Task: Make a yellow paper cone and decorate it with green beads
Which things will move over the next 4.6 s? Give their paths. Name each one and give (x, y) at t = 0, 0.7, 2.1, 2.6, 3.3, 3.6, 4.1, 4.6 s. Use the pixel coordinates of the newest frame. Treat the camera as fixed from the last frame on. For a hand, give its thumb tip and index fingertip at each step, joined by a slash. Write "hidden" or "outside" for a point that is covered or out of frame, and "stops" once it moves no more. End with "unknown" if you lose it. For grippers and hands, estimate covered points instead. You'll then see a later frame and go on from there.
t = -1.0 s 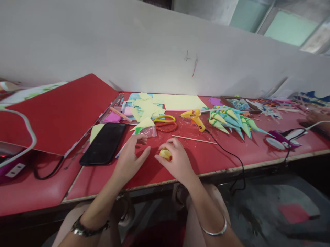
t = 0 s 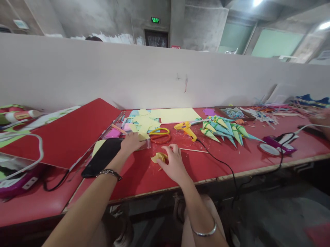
yellow paper cone: (144, 137) hidden (136, 152) (133, 154) (133, 157) (130, 158) stops
yellow hot glue gun: (186, 129) (186, 129) (185, 130) (178, 142) (166, 149) (163, 151) (165, 151) (167, 147)
left hand: (144, 141)/(139, 137) (143, 133)/(143, 134) (147, 156)/(143, 156) (141, 158)/(135, 163) (139, 155)/(136, 159) (133, 153)/(133, 158) (132, 152)/(131, 157) (130, 153)/(132, 157)
right hand: (159, 159)/(161, 149) (181, 143)/(184, 136) (177, 140)/(184, 138) (166, 153)/(176, 152) (161, 158)/(168, 155) (164, 160)/(165, 158) (170, 158)/(167, 153) (173, 155)/(170, 148)

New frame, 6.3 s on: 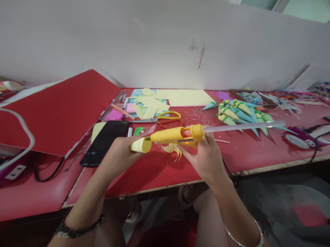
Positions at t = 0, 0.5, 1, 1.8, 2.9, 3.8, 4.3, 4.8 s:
yellow paper cone: (141, 145) (141, 145) (143, 145) (144, 144) (140, 141) (144, 135) (149, 141) (151, 142)
yellow hot glue gun: (179, 135) (178, 136) (179, 134) (182, 132) (177, 138) (203, 122) (208, 124) (208, 125)
left hand: (144, 146)/(140, 155) (145, 150)/(138, 157) (147, 153)/(138, 157) (149, 150)/(142, 157) (146, 148)/(140, 155) (145, 142)/(143, 140) (143, 147)/(148, 132) (152, 146)/(156, 137)
right hand: (182, 143)/(187, 131) (188, 145)/(186, 132) (189, 144)/(186, 132) (183, 142)/(186, 133) (185, 147)/(179, 135) (206, 131)/(206, 124) (213, 136)/(224, 128) (175, 148)/(175, 143)

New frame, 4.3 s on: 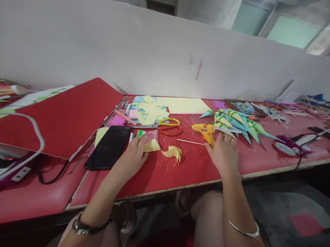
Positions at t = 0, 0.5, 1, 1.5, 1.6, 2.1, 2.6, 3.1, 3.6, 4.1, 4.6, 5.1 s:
yellow folded paper swirl: (173, 153) (172, 152) (169, 154) (164, 147) (164, 148) (167, 155) (168, 157) (169, 159) (172, 160) (174, 154) (176, 154) (177, 152)
left hand: (145, 152)/(150, 137) (153, 150)/(157, 142) (162, 157)/(163, 158) (157, 152)/(160, 153) (157, 152)/(160, 154) (165, 165)/(166, 154) (161, 156)/(164, 154) (163, 158)/(165, 158) (165, 163)/(169, 162) (165, 160)/(172, 148) (166, 154)/(172, 148) (173, 163)/(173, 146)
right hand: (210, 142)/(220, 135) (175, 153)/(175, 148) (174, 156)/(175, 158) (171, 159)/(171, 150) (170, 160)/(171, 151) (171, 160)/(168, 148) (169, 164)/(167, 149) (168, 170)/(166, 144) (167, 166)/(165, 151) (172, 160)/(169, 148) (172, 158)/(171, 147) (171, 156)/(172, 146)

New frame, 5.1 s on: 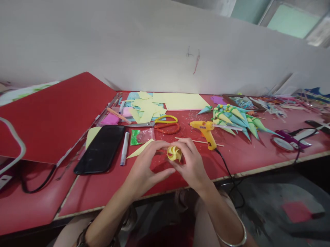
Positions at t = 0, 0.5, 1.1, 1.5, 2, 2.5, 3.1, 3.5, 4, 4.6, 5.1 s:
yellow folded paper swirl: (174, 154) (166, 156) (166, 156) (169, 155) (171, 155) (173, 155) (175, 152) (173, 150) (173, 151) (169, 154) (171, 159)
left hand: (171, 164)/(171, 147) (165, 156)/(169, 147) (165, 156)/(170, 148) (166, 157)/(170, 148) (163, 163)/(174, 150) (166, 161)/(175, 149) (167, 158)/(169, 152) (166, 155)/(170, 151) (169, 158)/(171, 149) (168, 153)/(170, 150) (168, 156)/(166, 160)
right hand: (169, 157)/(169, 147) (167, 166)/(164, 142) (166, 167)/(164, 145) (169, 159)/(165, 145) (169, 159)/(165, 147) (169, 159)/(167, 151) (170, 161)/(170, 149) (170, 156)/(171, 147) (171, 152)/(173, 146) (169, 155)/(163, 151) (165, 164)/(161, 153)

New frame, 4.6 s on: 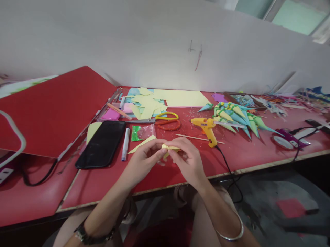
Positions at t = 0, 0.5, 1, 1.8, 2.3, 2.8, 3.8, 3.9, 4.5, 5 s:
yellow folded paper swirl: (170, 150) (171, 155) (173, 152) (179, 146) (183, 144) (182, 145) (178, 148) (178, 148) (172, 146) (174, 146)
yellow paper cone: (143, 143) (143, 143) (143, 143) (153, 141) (160, 144) (165, 147) (164, 149) stops
left hand: (169, 149)/(170, 146) (168, 152)/(167, 156) (164, 148)/(164, 156) (150, 146)/(151, 141) (163, 152)/(160, 141) (166, 154)/(163, 147) (167, 157)/(162, 148) (167, 157)/(162, 148) (166, 156)/(163, 151) (167, 155)/(166, 148)
right hand: (170, 151)/(164, 147) (165, 159)/(162, 148) (169, 155)/(165, 151) (174, 147)/(173, 145) (179, 145)/(180, 141) (181, 143)/(179, 142) (173, 148)/(173, 146) (173, 149)/(172, 145) (170, 151)/(164, 130) (176, 157)/(185, 124)

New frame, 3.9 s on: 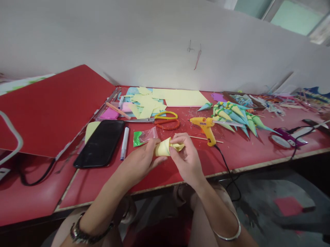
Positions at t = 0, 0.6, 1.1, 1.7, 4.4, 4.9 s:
yellow folded paper swirl: (177, 147) (171, 145) (173, 146) (166, 149) (158, 131) (156, 131)
yellow paper cone: (163, 148) (163, 150) (164, 149) (166, 155) (158, 144) (156, 145)
left hand: (166, 156)/(161, 147) (166, 155)/(162, 150) (166, 154)/(165, 147) (161, 158)/(171, 145) unknown
right hand: (172, 148)/(171, 144) (169, 150)/(163, 129) (175, 156)/(184, 123) (160, 161)/(159, 142) (153, 158)/(154, 159) (153, 160)/(154, 160)

